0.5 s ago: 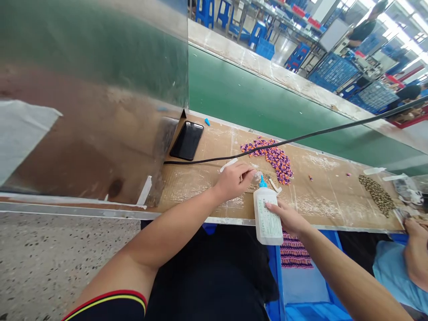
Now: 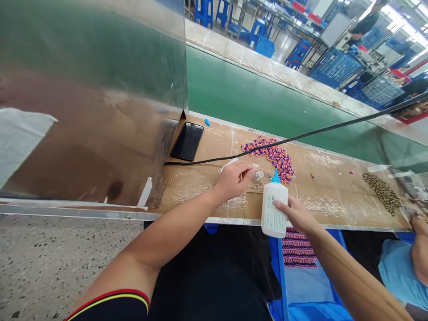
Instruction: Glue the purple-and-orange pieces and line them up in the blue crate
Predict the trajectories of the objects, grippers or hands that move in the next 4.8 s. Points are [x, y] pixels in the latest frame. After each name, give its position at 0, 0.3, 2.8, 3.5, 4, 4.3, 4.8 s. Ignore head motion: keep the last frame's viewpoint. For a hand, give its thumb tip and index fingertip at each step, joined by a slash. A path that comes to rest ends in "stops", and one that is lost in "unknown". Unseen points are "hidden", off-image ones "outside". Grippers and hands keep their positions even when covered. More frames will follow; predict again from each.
white glue bottle with blue nozzle: [275, 208] [324, 173] [324, 161] stops
right hand: [273, 200]/[271, 200] [323, 170]/[325, 166] [279, 155]/[273, 153] [267, 168]/[265, 169] [266, 172]/[263, 173] [267, 172]/[264, 172] [267, 169]/[266, 169]

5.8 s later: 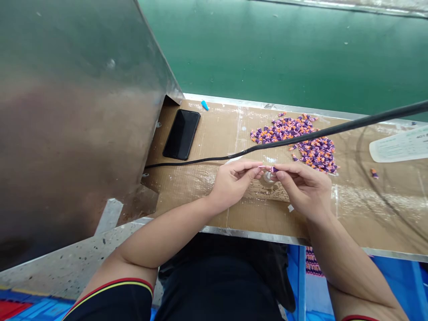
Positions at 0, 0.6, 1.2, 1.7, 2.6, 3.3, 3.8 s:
purple-and-orange piece: [274, 170] [269, 171] [269, 172] [269, 172] [269, 172] [283, 176] [393, 288]
small pink piece: [263, 168] [265, 169] [267, 171] [266, 171] [267, 172] [281, 174] [389, 286]
left hand: [264, 169]/[265, 166] [270, 172]/[265, 173] [269, 175]/[268, 175] [266, 177]/[269, 177] [266, 179]/[270, 176] [266, 186]/[268, 179] [272, 187]/[267, 181]
right hand: [275, 173]/[271, 170] [269, 175]/[266, 174] [270, 175]/[266, 175] [270, 176]/[267, 177] [269, 175]/[266, 176] [284, 181]/[282, 179] [404, 284]/[398, 287]

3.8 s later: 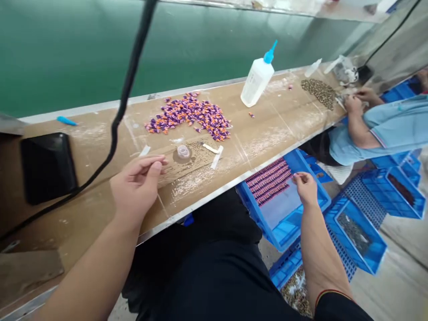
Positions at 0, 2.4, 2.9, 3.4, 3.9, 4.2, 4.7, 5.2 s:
purple-and-orange piece: hidden hidden [177, 151] [176, 149] [176, 138] [177, 141] [164, 145] [163, 145]
small pink piece: hidden hidden hidden outside [158, 151] [159, 154] [158, 151] [154, 150]
right hand: [294, 169]/[296, 174] [187, 135]/[183, 136] [179, 150]/[178, 154] [179, 147]/[177, 151] [177, 135]/[176, 141] [177, 141]/[177, 144] [160, 144]/[167, 146] [165, 146]/[162, 148]

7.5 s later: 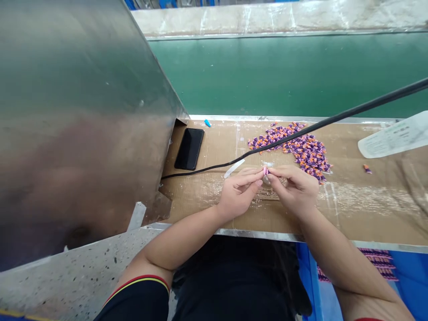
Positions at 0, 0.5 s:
purple-and-orange piece: [267, 170] [291, 209]
small pink piece: [265, 169] [289, 209]
right hand: [268, 174]/[265, 174] [295, 209]/[290, 211]

